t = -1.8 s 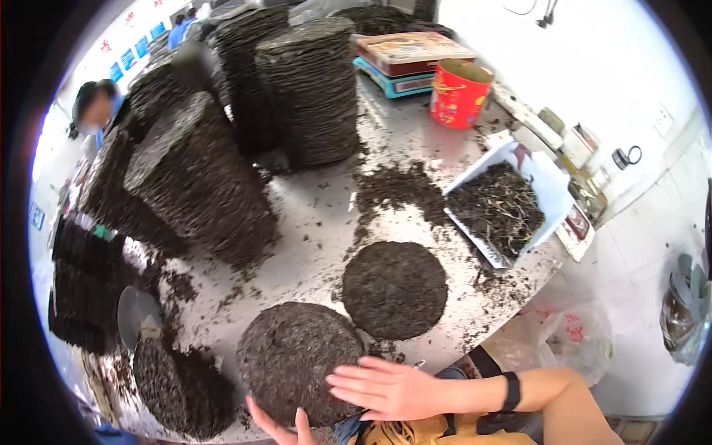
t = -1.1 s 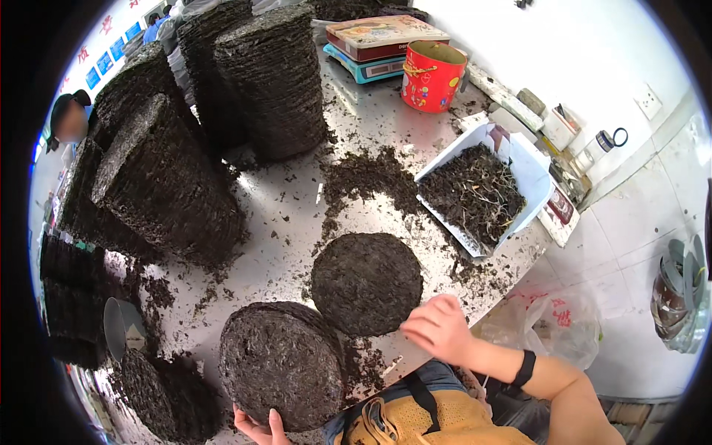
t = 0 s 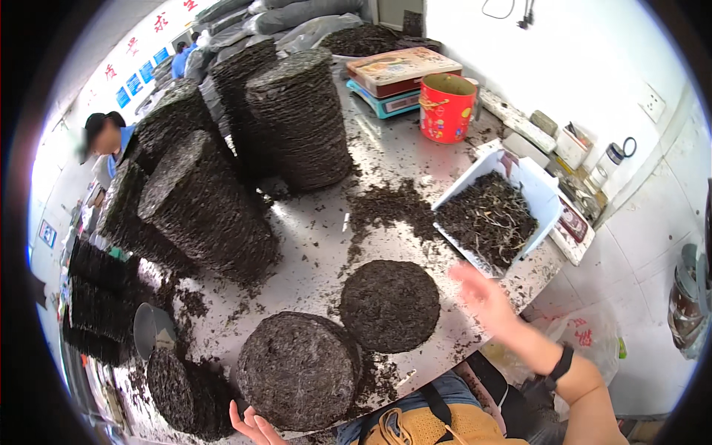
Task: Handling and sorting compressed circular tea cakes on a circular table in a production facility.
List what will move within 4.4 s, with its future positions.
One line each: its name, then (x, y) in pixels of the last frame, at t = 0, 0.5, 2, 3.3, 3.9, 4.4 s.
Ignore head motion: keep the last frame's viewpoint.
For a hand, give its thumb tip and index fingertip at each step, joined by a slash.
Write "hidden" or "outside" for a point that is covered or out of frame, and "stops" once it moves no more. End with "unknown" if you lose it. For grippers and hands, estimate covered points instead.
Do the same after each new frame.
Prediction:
dark round pressed cake: (297, 372) (296, 365) (371, 308) (371, 308) (371, 308) hidden
dark round pressed cake: hidden hidden (303, 368) (303, 368) (307, 362) (404, 292)
left hand: (251, 411)/(235, 402) (270, 415)/(245, 399) (440, 360)/(431, 323) (451, 415)/(452, 373) (426, 442)/(429, 416) (417, 444)/(419, 417)
right hand: (460, 300)/(459, 271) (349, 399)/(328, 377) (385, 264)/(387, 261) (385, 371)/(355, 352) (371, 376)/(339, 372) (457, 297)/(468, 276)

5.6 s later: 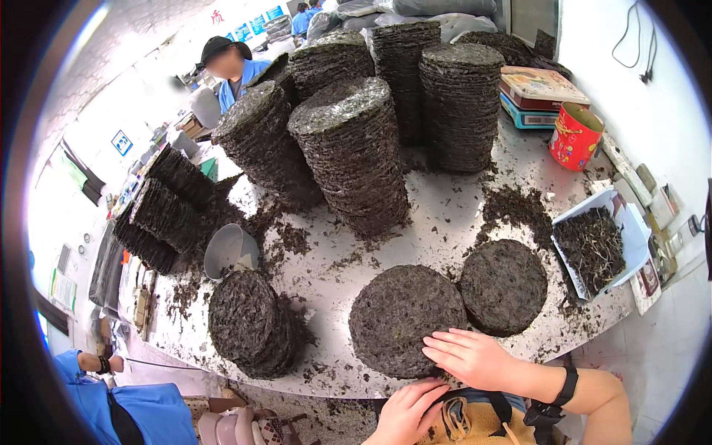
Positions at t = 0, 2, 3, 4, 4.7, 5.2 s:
dark round pressed cake: hidden (415, 322) (512, 280) stops
left hand: (441, 403)/(444, 386) (426, 367)/(420, 340) (416, 384)/(404, 352) (520, 349)/(531, 315) stops
right hand: (442, 367)/(429, 349) (456, 371)/(442, 353) (567, 310)/(564, 302) (550, 297)/(549, 287) (552, 275)/(553, 274) (600, 245)/(603, 242)

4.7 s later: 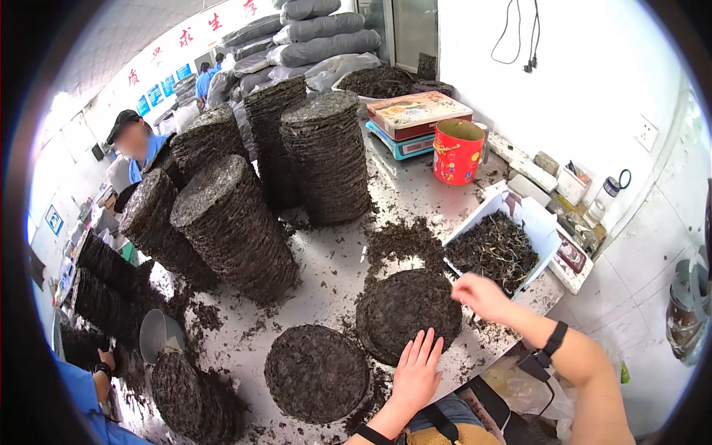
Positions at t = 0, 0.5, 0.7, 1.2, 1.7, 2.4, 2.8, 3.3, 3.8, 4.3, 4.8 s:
dark round pressed cake: (316, 373) (316, 373) (316, 373) (316, 373) (316, 369) (417, 301) stops
white string scrap: hidden hidden hidden hidden hidden hidden hidden (380, 295) (495, 245) stops
left hand: (440, 372)/(441, 338) (440, 370)/(441, 337) (438, 372)/(440, 338) (436, 415)/(438, 380) (368, 442)/(368, 430) (359, 419)/(353, 403) (367, 415)/(359, 385) (371, 413)/(362, 383) (366, 415)/(355, 386) (368, 415)/(359, 386) (360, 411)/(351, 387)
right hand: (456, 295)/(458, 293) (509, 246)/(513, 242) (487, 249)/(487, 248) (387, 385)/(366, 360) (360, 407)/(335, 388) (441, 311)/(446, 286) (344, 362)/(347, 359) (394, 304)/(394, 306) (491, 271)/(490, 265) (377, 365)/(377, 360) (424, 330)/(419, 323)

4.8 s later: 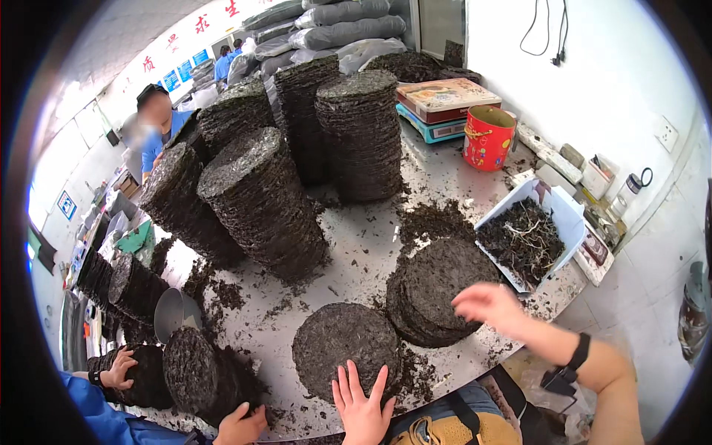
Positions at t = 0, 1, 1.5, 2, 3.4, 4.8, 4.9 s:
left hand: (389, 395)/(382, 369) outside (427, 443)/(435, 424) (390, 415)/(377, 390) (407, 341)/(422, 308) (459, 309)/(435, 312) (459, 309)/(436, 310)
right hand: (460, 310)/(454, 304) (465, 288)/(457, 280) (394, 388)/(364, 362) (375, 382)/(356, 365) (495, 289)/(497, 279) (477, 262)/(475, 248) (480, 263)/(476, 249)

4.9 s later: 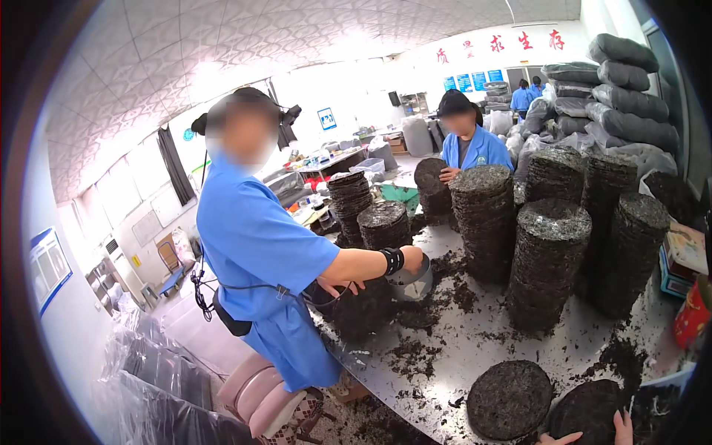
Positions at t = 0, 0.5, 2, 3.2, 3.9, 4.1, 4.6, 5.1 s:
short stack of dark round cakes: (585, 416) (557, 366) (466, 345) stops
dark round pressed cake: (508, 400) hidden (587, 405) (576, 411) (576, 411) (576, 411) hidden hidden
dark round pressed cake: hidden hidden (507, 401) (507, 401) (509, 399) (507, 398) (594, 398) (583, 410)
left hand: (585, 432)/(569, 425) (524, 398)/(528, 385) (471, 437)/(477, 406) outside/(475, 407) outside/(454, 404) unknown
right hand: (617, 416)/(624, 405) (639, 410)/(638, 395) (606, 429)/(611, 424) outside/(506, 426) outside/(503, 415) (487, 442)/(503, 414) (604, 426)/(605, 421) (587, 444)/(601, 438)

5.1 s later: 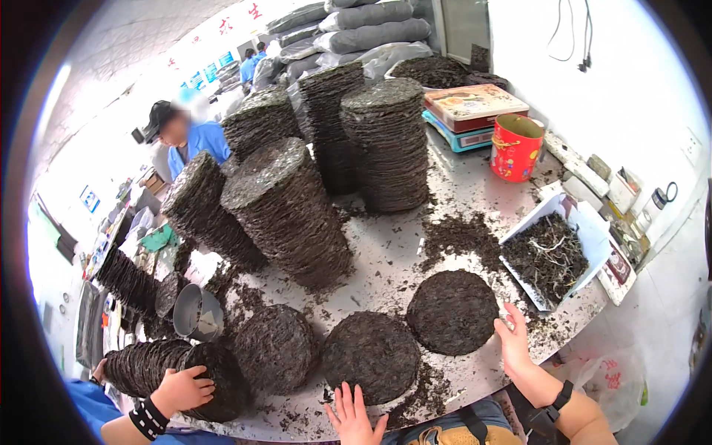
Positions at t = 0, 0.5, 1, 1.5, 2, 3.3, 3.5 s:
dark round pressed cake: (370, 356) (370, 356) (370, 356) (370, 356) (371, 367) (454, 309) (454, 309)
left hand: (388, 417)/(356, 388) (391, 418)/(354, 392) (398, 414)/(365, 388) (372, 405)/(351, 391) (380, 409)/(375, 387) (386, 428)/(369, 394) (391, 430)/(372, 397)
right hand: (496, 323)/(505, 306) (443, 362)/(439, 343) (409, 398)/(389, 371) (411, 398)/(392, 370) (409, 413)/(393, 378) (409, 421)/(396, 390) (407, 421)/(390, 395)

